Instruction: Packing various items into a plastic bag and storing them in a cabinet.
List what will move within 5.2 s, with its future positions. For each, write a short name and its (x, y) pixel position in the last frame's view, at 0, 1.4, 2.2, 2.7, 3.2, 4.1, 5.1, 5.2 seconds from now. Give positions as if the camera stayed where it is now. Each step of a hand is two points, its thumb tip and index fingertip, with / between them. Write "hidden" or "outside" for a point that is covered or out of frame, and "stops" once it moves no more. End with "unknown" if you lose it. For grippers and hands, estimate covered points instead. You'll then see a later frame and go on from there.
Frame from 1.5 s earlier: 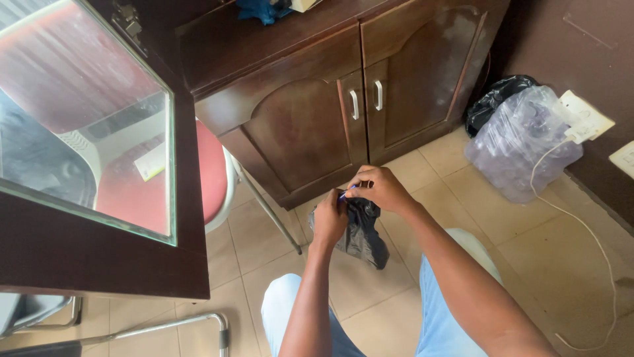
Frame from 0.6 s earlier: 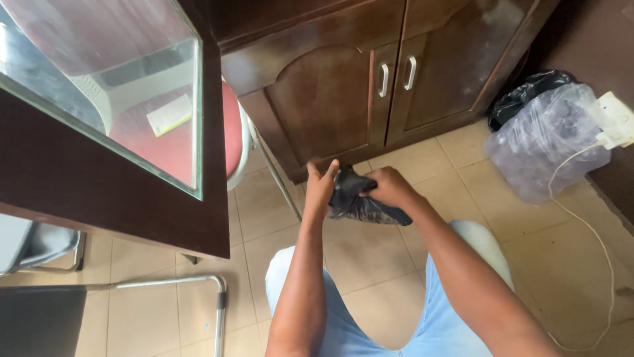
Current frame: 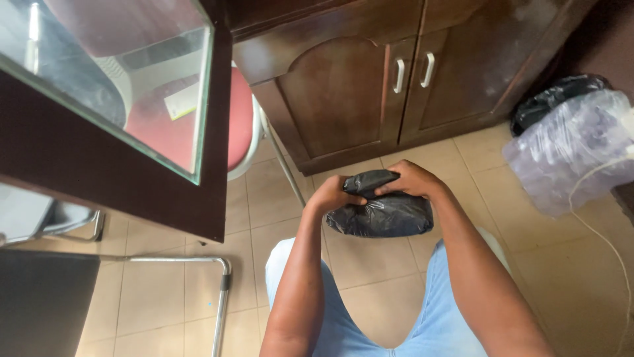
black plastic bag: (379, 209) (417, 134) (434, 140) (453, 140) (404, 146) (329, 170) (334, 156) (336, 162)
brown wooden cabinet door: (335, 91) (335, 91) (335, 91) (326, 114) (302, 159) (264, 171) (255, 176) (255, 176)
left hand: (362, 204)/(359, 190) (421, 131)/(411, 134) (397, 84)/(390, 81) (400, 140)/(387, 147) (347, 215)/(335, 216) (280, 261)/(275, 255) (368, 233)/(324, 195) (360, 199)/(303, 172)
right hand: (379, 192)/(382, 184) (420, 140)/(422, 133) (438, 144)/(443, 133) (454, 143)/(462, 135) (406, 148)/(411, 140) (329, 172)/(333, 162) (337, 165)/(339, 152) (341, 172)/(341, 159)

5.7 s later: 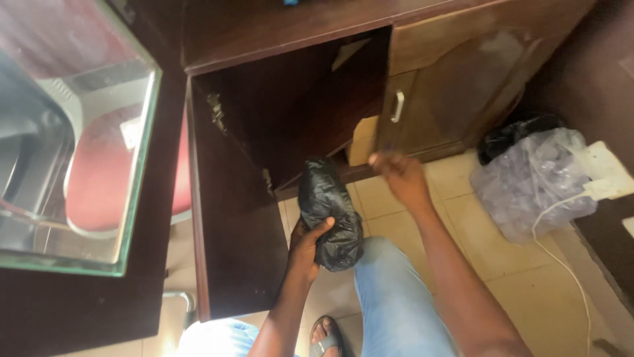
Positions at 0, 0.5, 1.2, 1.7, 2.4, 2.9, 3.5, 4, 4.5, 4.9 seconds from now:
black plastic bag: (329, 212) (336, 216) (349, 224) (343, 223) (354, 220) (360, 223) (350, 225) (352, 227) (354, 226) (359, 225)
blue pen: hidden (412, 109) hidden hidden (387, 223) hidden hidden hidden hidden hidden
brown wooden cabinet door: (461, 79) (456, 85) (545, 143) (600, 148) (599, 135) stops
loose wooden shelf board: (332, 114) (332, 114) (332, 114) (332, 114) (332, 114) (332, 114) (332, 114) (390, 85) (379, 88) (381, 89)
left hand: (331, 221)/(326, 206) (333, 223)/(326, 209) (344, 232)/(334, 218) (337, 230)/(327, 215) (346, 233)/(337, 217) (349, 236)/(349, 223) (346, 232)/(340, 218) (350, 235)/(344, 219) stops
right hand: (375, 159)/(377, 165) (398, 119)/(406, 118) (553, 214)/(550, 212) (611, 218)/(612, 215) (394, 236)/(398, 222) (380, 247)/(364, 237) (444, 102)/(452, 100) (450, 63)/(467, 50) (444, 39)/(448, 26) (440, 39)/(444, 29)

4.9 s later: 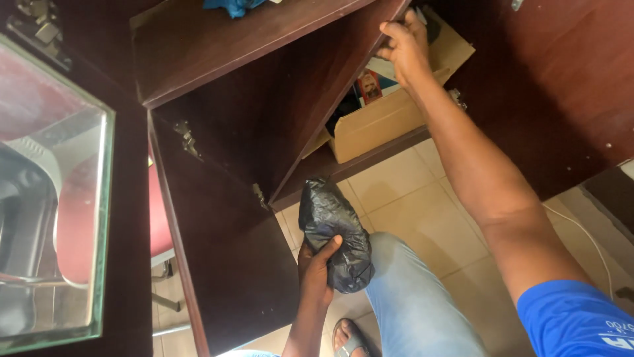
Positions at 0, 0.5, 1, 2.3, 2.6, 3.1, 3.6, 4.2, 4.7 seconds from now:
black plastic bag: (335, 234) (334, 233) (327, 232) (325, 230) (295, 197) (253, 175) stops
blue pen: hidden hidden hidden hidden hidden (281, 145) (304, 203) (319, 222) (328, 222)
loose wooden shelf board: (332, 89) (352, 81) (330, 91) stops
left hand: (339, 238)/(330, 225) (337, 238)/(330, 223) (332, 237)/(323, 223) (338, 238)/(315, 225) (314, 235)/(279, 234) (325, 223)/(292, 222) (317, 221)/(311, 205) (326, 225)/(313, 217) (334, 225)/(326, 218)
right hand: (384, 23)/(386, 12) (418, 46)/(420, 33) (398, 103)/(400, 98) (334, 238)/(328, 226) (297, 198)/(295, 187) (264, 153)/(269, 138) (314, 220)/(305, 211) (274, 158)/(256, 112) (265, 18)/outside

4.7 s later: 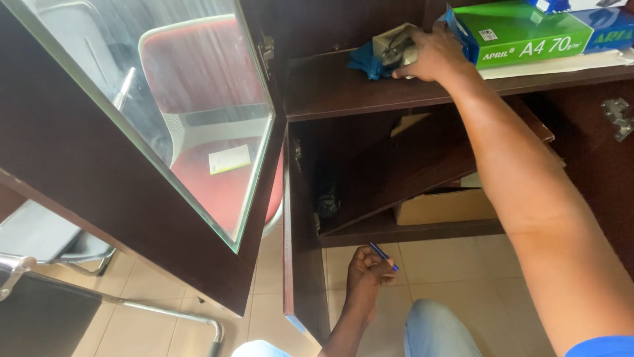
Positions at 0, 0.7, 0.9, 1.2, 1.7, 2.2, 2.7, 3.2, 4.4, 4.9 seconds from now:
beige device with cord: (398, 48) (408, 32) (417, 29) (421, 106) (363, 188) (357, 172) (347, 168) (340, 177) stops
blue plastic packet: (368, 60) (368, 60) (368, 60) (368, 60) (368, 60) (368, 60) (368, 60) (368, 60) (390, 75) (356, 169)
left hand: (389, 260)/(382, 252) (395, 263)/(388, 256) (391, 261)/(387, 254) (380, 261)/(365, 244) (389, 285)/(395, 265) (378, 309)/(385, 285) (378, 321)/(380, 294) (384, 309)/(387, 289) (390, 309)/(392, 292) (386, 309)/(387, 295)
right hand: (396, 83)/(408, 29) (406, 78)/(418, 35) (410, 81)/(430, 42) (416, 157)/(442, 116) (369, 213)/(375, 184) (352, 186)/(350, 171) (340, 193)/(339, 166) (350, 84)/(360, 66) (431, 67)/(412, 49) (378, 169)/(373, 167)

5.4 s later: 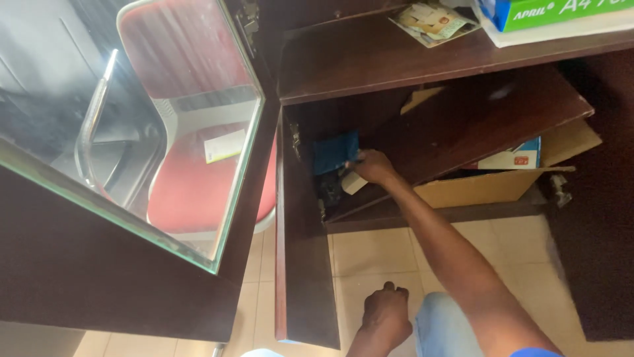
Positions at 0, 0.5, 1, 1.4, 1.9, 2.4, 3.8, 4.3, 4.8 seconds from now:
brown wooden cabinet door: (597, 223) (597, 223) (597, 223) (597, 223) (597, 223) (597, 223) outside (631, 203) (576, 180)
thin printed booklet: (433, 23) (411, 29) (379, 55) (376, 55) (415, 103) (390, 156) (381, 159) stops
left hand: (399, 320)/(401, 302) (400, 316)/(403, 300) (399, 316)/(403, 301) (400, 314)/(404, 299) (402, 315)/(403, 299) (402, 307)/(401, 288) unknown
right hand: (350, 155)/(363, 157) (408, 11)/(424, 0) (360, 98)/(389, 73) (401, 76)/(408, 75) (443, 103)/(437, 100) (391, 160)/(393, 165) (593, 299)/(630, 313) (536, 290)/(556, 288) (470, 260)/(493, 249)

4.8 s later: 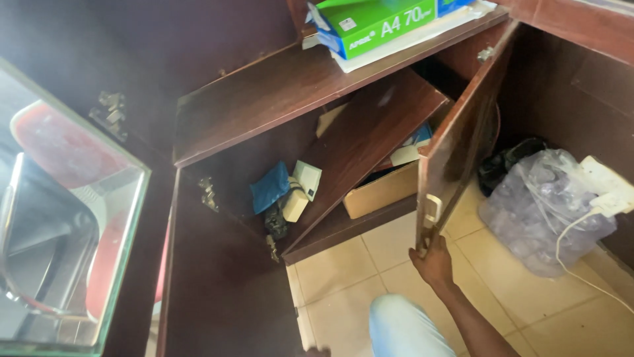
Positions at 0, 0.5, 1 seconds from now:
blue pen: hidden (198, 306) (273, 300)
brown wooden cabinet door: (461, 149) (438, 146) (426, 143)
right hand: (410, 250)/(427, 233) (388, 238)/(395, 232) (377, 233)/(382, 208)

